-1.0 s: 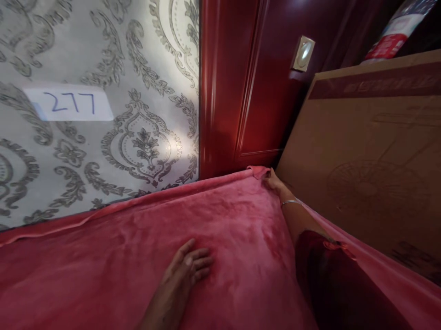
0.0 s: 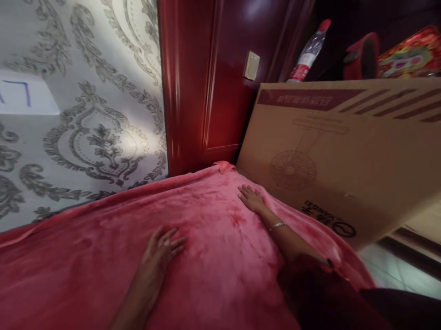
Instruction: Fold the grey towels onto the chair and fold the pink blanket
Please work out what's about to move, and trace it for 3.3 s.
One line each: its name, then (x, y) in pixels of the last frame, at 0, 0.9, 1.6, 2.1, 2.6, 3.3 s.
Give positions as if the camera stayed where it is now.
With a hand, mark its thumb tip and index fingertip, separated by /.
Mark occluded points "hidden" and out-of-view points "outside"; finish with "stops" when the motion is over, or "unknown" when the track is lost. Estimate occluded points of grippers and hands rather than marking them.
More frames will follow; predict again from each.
pink plush blanket: (145, 270) (143, 264) outside outside outside outside
left hand: (172, 237)/(165, 227) (173, 237)/(168, 229) (206, 270)/(210, 247) outside unknown
right hand: (238, 195)/(237, 188) (333, 235)/(328, 231) (280, 234)/(281, 222) unknown

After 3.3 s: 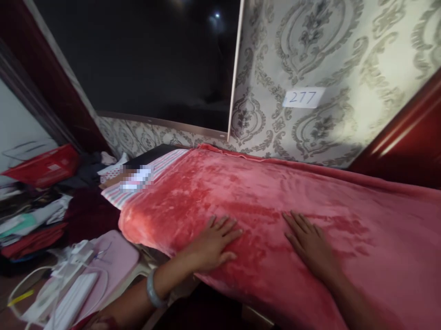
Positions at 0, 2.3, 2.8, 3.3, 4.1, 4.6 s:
pink plush blanket: (296, 234) (264, 213) (257, 216) (264, 224) (268, 227) (270, 228)
right hand: (286, 231)/(281, 215) (302, 223)/(305, 208) (375, 236)/(378, 225) (375, 237)/(378, 227) (373, 238)/(376, 227) (373, 239)/(374, 227)

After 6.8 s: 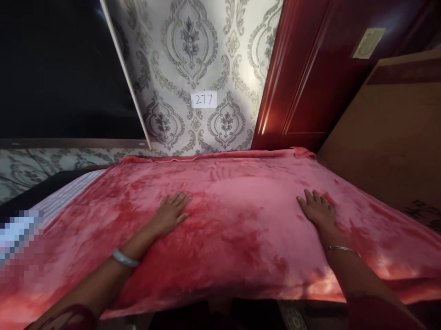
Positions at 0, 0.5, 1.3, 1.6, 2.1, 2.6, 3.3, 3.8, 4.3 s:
pink plush blanket: (217, 220) (213, 218) (207, 219) (207, 217) (211, 220) (211, 219) (213, 220) (216, 218) (210, 217)
right hand: (299, 196)/(306, 191) (299, 197)/(306, 192) (219, 191)/(219, 183) (277, 189)/(280, 184) stops

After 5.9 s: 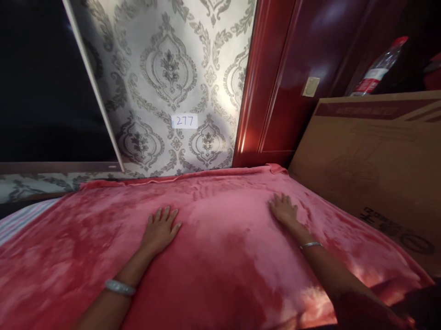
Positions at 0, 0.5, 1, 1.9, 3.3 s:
pink plush blanket: (200, 243) (197, 247) (195, 248) (194, 233) (196, 259)
left hand: (178, 223)/(175, 210) (206, 234)/(209, 216) (134, 214)/(128, 207) (174, 217)/(171, 207) (151, 242)/(149, 226)
right hand: (270, 201)/(274, 196) (224, 221)/(221, 210) (223, 220)/(221, 210) (261, 199)/(264, 194) (235, 216)/(233, 207)

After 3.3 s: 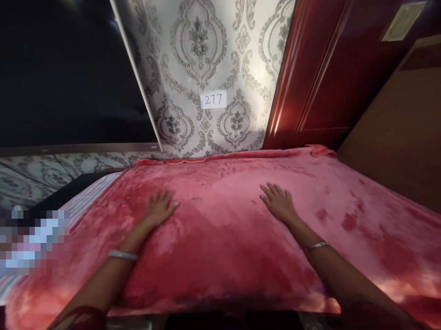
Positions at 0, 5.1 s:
left hand: (186, 208)/(183, 195) (225, 244)/(232, 224)

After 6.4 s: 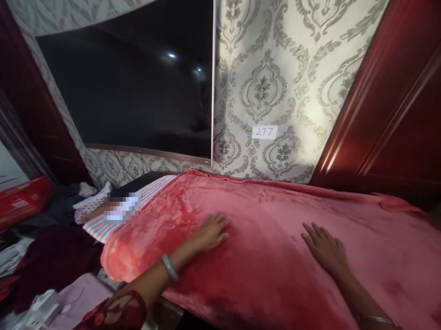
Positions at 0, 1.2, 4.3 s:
pink plush blanket: (258, 247) (259, 244) (267, 230)
left hand: (227, 236)/(230, 221) outside (236, 216)/(242, 209)
right hand: (306, 235)/(304, 225) (305, 233)/(303, 223) outside

